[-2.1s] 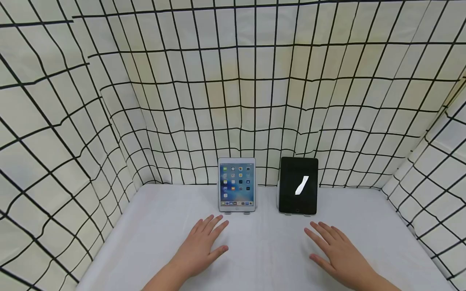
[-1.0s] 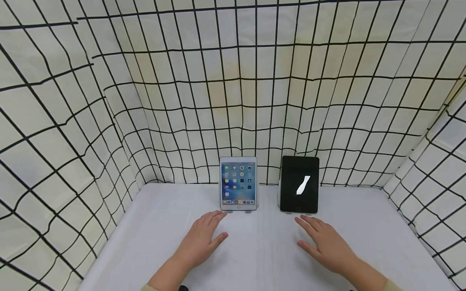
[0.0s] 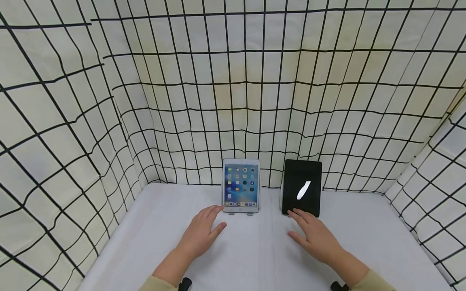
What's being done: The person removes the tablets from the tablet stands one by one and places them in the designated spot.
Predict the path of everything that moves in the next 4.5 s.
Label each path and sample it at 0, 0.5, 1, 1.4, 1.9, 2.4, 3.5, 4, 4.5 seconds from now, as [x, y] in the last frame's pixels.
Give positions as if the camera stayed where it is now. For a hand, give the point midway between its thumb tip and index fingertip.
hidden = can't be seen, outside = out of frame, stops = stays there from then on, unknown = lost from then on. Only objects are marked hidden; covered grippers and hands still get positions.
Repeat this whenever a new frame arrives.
left hand: [216, 213] [215, 209] [214, 204] [211, 199] [209, 192] [211, 190] [216, 183] stops
right hand: [279, 220] [274, 215] [269, 210] [265, 206] [260, 200] [255, 195] [249, 185] stops

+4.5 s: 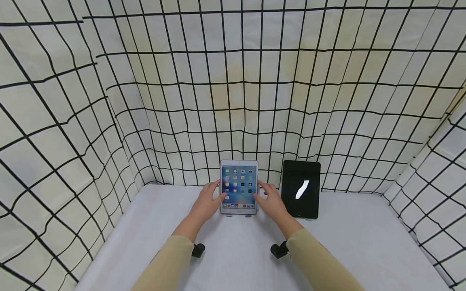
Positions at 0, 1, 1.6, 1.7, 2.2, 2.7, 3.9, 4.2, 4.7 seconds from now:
white tablet: [239, 187] [239, 188] [239, 188] [239, 188] [239, 188] [239, 188] [240, 196] [241, 199] [244, 203]
left hand: [214, 186] [210, 186] [211, 183] [211, 184] [211, 184] [211, 184] [211, 190] [211, 193] [214, 197]
right hand: [246, 187] [248, 188] [249, 186] [249, 186] [249, 186] [250, 185] [252, 191] [253, 193] [255, 198]

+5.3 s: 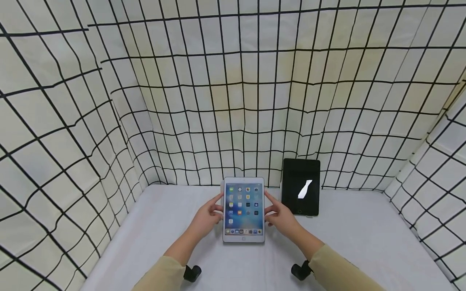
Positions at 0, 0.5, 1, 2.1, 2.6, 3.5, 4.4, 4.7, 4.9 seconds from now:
white tablet: [244, 210] [242, 218] [239, 225] [236, 241] [236, 246] stops
left hand: [213, 203] [212, 210] [210, 218] [208, 232] [207, 237] [207, 240] stops
right hand: [255, 202] [253, 210] [250, 217] [248, 233] [248, 238] [247, 239] stops

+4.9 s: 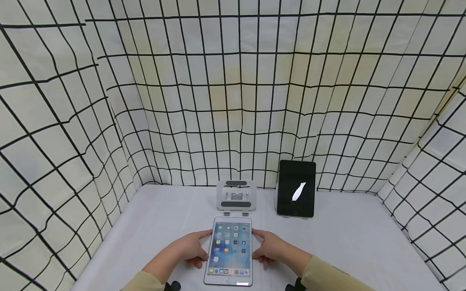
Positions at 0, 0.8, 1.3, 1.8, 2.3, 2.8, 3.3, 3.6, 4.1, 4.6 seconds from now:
left hand: [202, 244] [202, 245] [202, 240] [204, 233] [210, 228] [221, 224] [233, 216] [237, 212] [241, 206] [247, 204]
right hand: [242, 243] [242, 243] [242, 242] [248, 236] [256, 231] [270, 226] [285, 218] [296, 214] [310, 210] [313, 208]

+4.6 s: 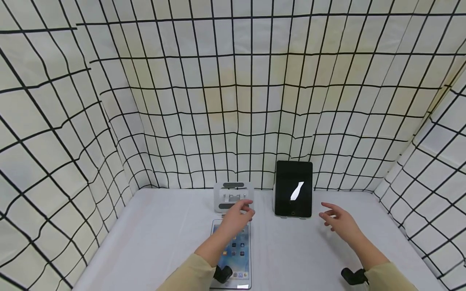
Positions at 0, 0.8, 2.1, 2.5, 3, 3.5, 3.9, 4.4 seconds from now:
left hand: [244, 206] [255, 197] [266, 185] stops
right hand: [310, 208] [309, 200] [301, 186] [300, 186] [300, 186] [299, 186] [302, 186] [304, 187]

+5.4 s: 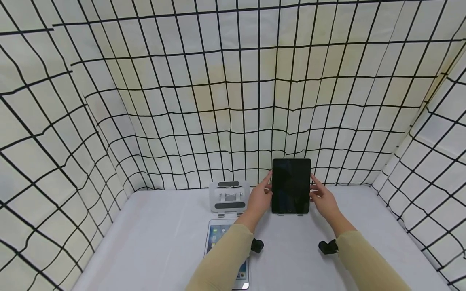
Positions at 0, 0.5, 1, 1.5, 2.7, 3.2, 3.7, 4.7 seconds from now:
black tablet: [291, 186] [291, 186] [291, 186] [292, 189] [291, 198] [291, 205] [294, 211] [302, 231]
left hand: [262, 180] [262, 181] [262, 181] [263, 183] [261, 192] [261, 198] [263, 205] [268, 224]
right hand: [301, 182] [301, 182] [301, 182] [303, 184] [302, 193] [302, 198] [306, 204] [312, 222]

